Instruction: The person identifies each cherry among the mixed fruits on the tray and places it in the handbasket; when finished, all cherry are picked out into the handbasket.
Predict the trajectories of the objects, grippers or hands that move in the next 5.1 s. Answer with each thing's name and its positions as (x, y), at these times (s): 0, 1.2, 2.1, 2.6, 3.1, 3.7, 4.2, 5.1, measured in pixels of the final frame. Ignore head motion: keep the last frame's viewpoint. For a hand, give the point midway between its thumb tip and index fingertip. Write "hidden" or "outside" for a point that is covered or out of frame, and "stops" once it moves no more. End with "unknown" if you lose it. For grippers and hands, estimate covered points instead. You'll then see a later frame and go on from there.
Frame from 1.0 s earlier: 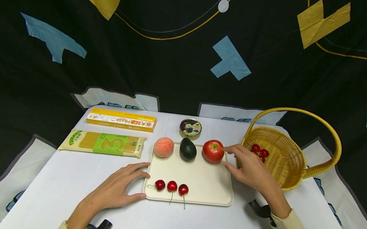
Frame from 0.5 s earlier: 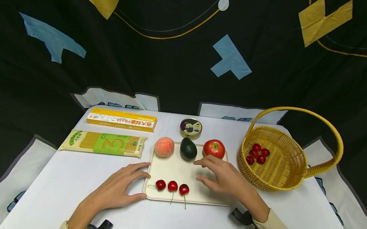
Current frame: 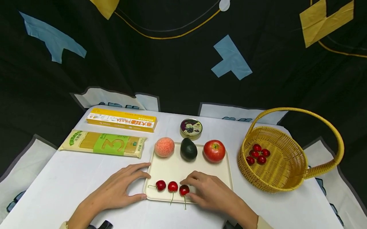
red cherry with stem: (184, 190) (205, 173) (249, 157) (259, 158) (262, 163) (259, 164) stops
right hand: (180, 189) (200, 175) (243, 159) (254, 158) (255, 163) (253, 165) (253, 163) (219, 166)

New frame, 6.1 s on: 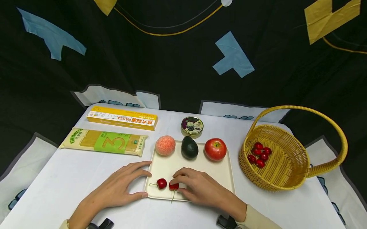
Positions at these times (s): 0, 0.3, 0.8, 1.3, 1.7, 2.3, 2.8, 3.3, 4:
red cherry with stem: (174, 186) (175, 187) (178, 188) (193, 180) (218, 169) (249, 159) (260, 162) (258, 163) (260, 166)
right hand: (171, 187) (170, 190) (173, 188) (188, 181) (212, 172) (243, 161) (253, 161) (252, 164) (253, 166)

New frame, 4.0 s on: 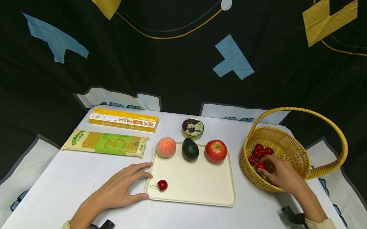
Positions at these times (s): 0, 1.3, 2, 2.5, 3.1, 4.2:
dark red cherry with stem: (162, 185) (162, 185) (162, 185) (162, 185) (162, 185) (181, 179)
right hand: (253, 168) (244, 159) (199, 173) (176, 182) (160, 186) (176, 181)

